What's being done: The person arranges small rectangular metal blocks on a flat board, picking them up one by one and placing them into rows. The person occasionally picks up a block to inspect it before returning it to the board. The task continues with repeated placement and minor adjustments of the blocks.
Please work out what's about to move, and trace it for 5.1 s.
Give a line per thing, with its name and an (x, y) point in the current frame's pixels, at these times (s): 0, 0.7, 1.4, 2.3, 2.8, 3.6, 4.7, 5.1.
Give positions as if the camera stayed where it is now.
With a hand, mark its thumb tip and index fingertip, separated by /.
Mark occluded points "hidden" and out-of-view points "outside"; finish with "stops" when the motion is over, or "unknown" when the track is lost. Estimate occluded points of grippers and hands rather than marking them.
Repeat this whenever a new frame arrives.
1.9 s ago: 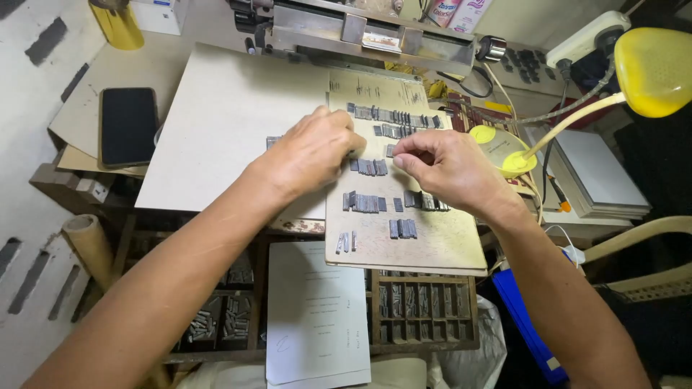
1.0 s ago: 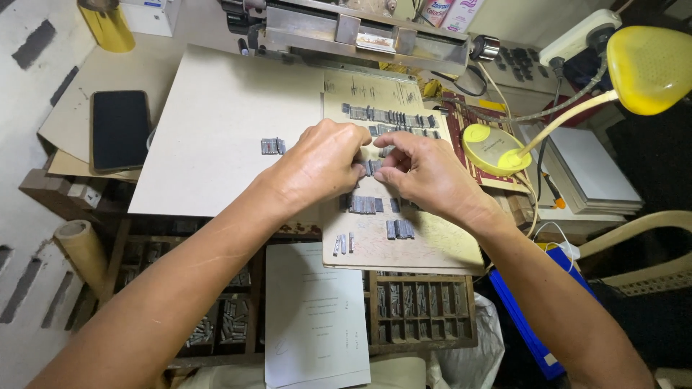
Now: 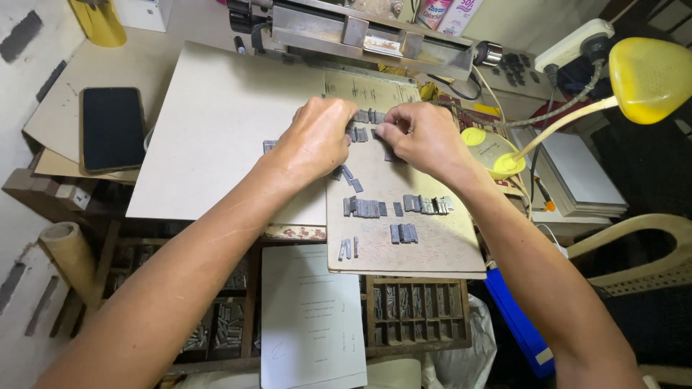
short row of metal type: (358, 134) (358, 134) (377, 133) (382, 133) (359, 130) stops
left hand: (342, 139)/(349, 137) (345, 137)/(349, 132) (363, 139)/(367, 135) (365, 138)/(368, 121) (320, 167)/(335, 168) (320, 180)/(337, 175) (318, 180)/(327, 171) (319, 181)/(326, 175)
right hand: (383, 129)/(382, 128) (376, 132)/(375, 126) (401, 132)/(397, 127) (438, 152)/(436, 134) (400, 172)/(384, 165) (357, 186)/(349, 180) (351, 177)/(341, 168) (362, 157)/(350, 156)

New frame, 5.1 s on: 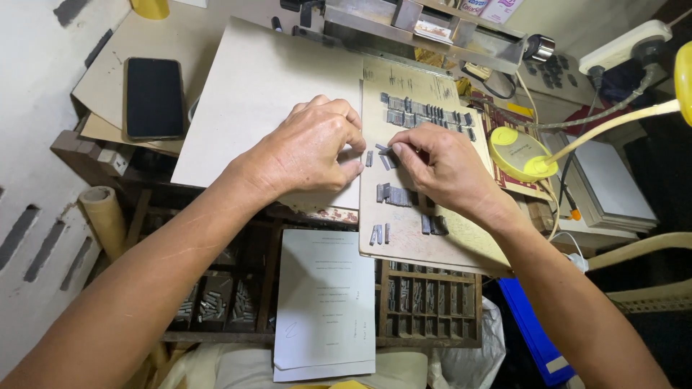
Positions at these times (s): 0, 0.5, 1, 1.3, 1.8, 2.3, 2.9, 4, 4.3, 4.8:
thin metal spacer: (382, 148) (392, 148) (382, 148) (382, 148) (382, 148) (382, 148) (385, 147) (375, 125) (385, 137) (429, 130)
thin metal spacer: (385, 161) (385, 161) (385, 161) (376, 160) (378, 161) (378, 161) (378, 161) (384, 158) (518, 125) (506, 138)
flat rectangular metal block: (393, 171) (393, 171) hidden hidden hidden hidden (395, 162) (404, 163) stops
left hand: (353, 166)/(360, 160) (377, 146)/(379, 149) (359, 152)/(369, 147) (360, 158)/(368, 159) (358, 158)/(366, 158) (356, 157)/(363, 159) (364, 148)/(374, 153) (360, 128)/(368, 129) (360, 149)/(371, 143) (400, 139)/(411, 130)
right hand: (399, 144)/(385, 143) (405, 148)/(393, 148) (393, 168)/(394, 176) (385, 164)/(384, 173) (389, 164)/(381, 164) (383, 162)/(376, 163) (408, 158)/(399, 154) (399, 160)/(396, 169) (521, 132)/(519, 134) (513, 139)/(504, 138)

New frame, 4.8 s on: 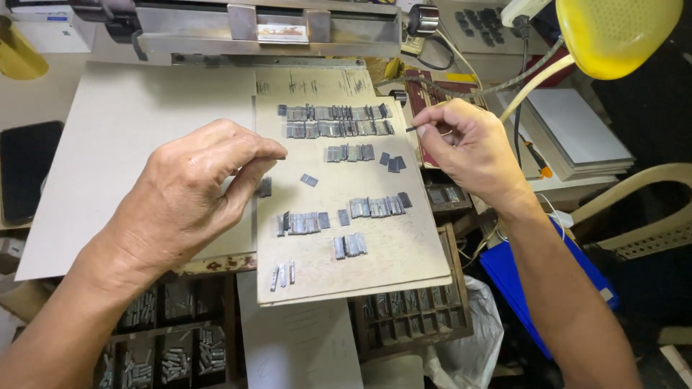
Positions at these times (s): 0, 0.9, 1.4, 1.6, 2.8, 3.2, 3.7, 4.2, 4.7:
thin metal spacer: (280, 158) (299, 140) (279, 146) (278, 150) (287, 172) (300, 185) (298, 203) (269, 204) (268, 198)
thin metal spacer: (412, 129) (413, 142) (403, 141) (397, 144) (388, 157) (357, 169) (322, 191) (298, 195) (288, 193)
left hand: (271, 167)/(279, 154) (287, 148)/(299, 131) (269, 151)/(283, 133) (269, 157)/(283, 136) (280, 177)/(292, 157) (292, 189)/(300, 166) (293, 195)/(306, 180) (273, 191)/(289, 175) (277, 193)/(287, 177)
right hand: (422, 127)/(413, 128) (422, 146)/(421, 130) (412, 145)/(412, 128) (409, 147)/(408, 130) (399, 162)/(398, 138) (372, 173)/(369, 140) (338, 189)/(332, 156) (312, 198)/(306, 162) (298, 199)/(295, 147)

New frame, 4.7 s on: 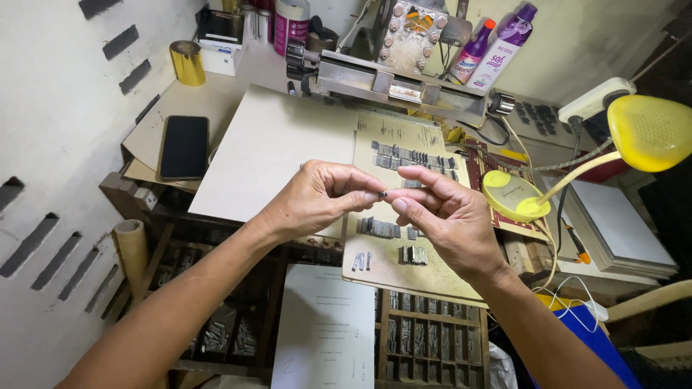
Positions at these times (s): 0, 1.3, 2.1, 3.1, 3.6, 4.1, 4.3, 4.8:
thin metal spacer: (383, 194) (423, 167) (438, 167) hidden hidden hidden hidden hidden
thin metal spacer: (387, 198) hidden (448, 159) (378, 199) (362, 197) hidden hidden hidden
left hand: (380, 196)/(390, 186) (411, 171)/(421, 168) (429, 173)/(441, 166) (345, 196)/(364, 185) (351, 198)/(363, 185) (352, 196)/(368, 184) (351, 195)/(367, 182) (369, 193)/(383, 180)
right hand: (393, 204)/(397, 168) (453, 168)/(450, 162) (448, 162)/(455, 153) (388, 203)/(383, 196) (368, 204)/(364, 197) (358, 204)/(354, 192) (362, 199)/(356, 187) (454, 201)/(448, 188)

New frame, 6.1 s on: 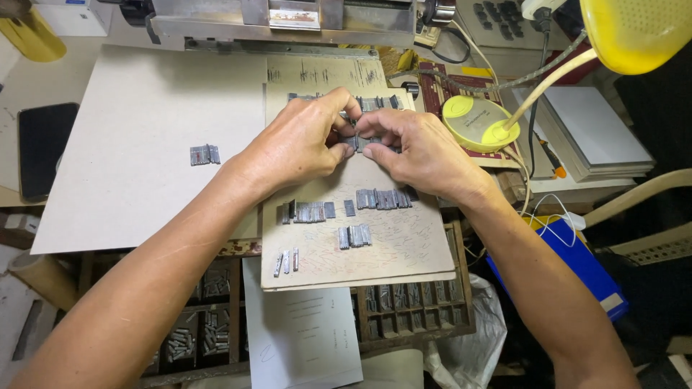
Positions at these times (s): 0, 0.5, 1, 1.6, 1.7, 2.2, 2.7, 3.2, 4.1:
bunch of flat dark metal blocks: hidden (399, 157) (398, 162) (409, 169) (408, 169) (411, 165) (406, 258) (406, 247) (406, 247)
left hand: (347, 152)/(356, 126) (349, 155)/(358, 129) (317, 147)/(341, 128) (247, 188)/(249, 156) (213, 209)/(217, 178) (183, 310)/(181, 295) (234, 322)/(228, 302) (214, 331)/(210, 311) outside/(223, 359)
right hand: (368, 151)/(354, 127) (398, 136)/(381, 121) (401, 165)/(390, 152) (410, 173)/(405, 174) (408, 174)/(405, 172) (414, 173)/(412, 167) (412, 266)/(410, 267) (325, 198)/(318, 188) (230, 376)/(239, 373)

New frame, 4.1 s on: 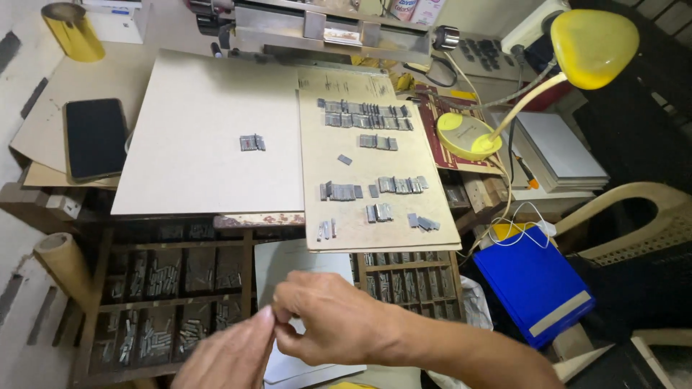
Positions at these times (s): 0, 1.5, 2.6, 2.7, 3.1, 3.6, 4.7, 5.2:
small bunch of metal spacers: hidden (337, 344) (337, 347) (337, 347) (337, 344) (339, 344) (308, 343) (313, 339)
left hand: (268, 356)/(270, 316) (335, 349)/(342, 333) (336, 352)/(342, 335) (337, 352)/(343, 336) (335, 354)/(339, 337) (343, 350)/(344, 342) (306, 359)/(316, 339) (317, 342)/(318, 337)
right hand: (281, 327)/(289, 324) (341, 354)/(342, 335) (341, 355)/(343, 339) (340, 354)/(343, 340) (336, 354)/(337, 335) (376, 319)/(370, 313) (400, 153)/(393, 124) (395, 152)/(390, 126)

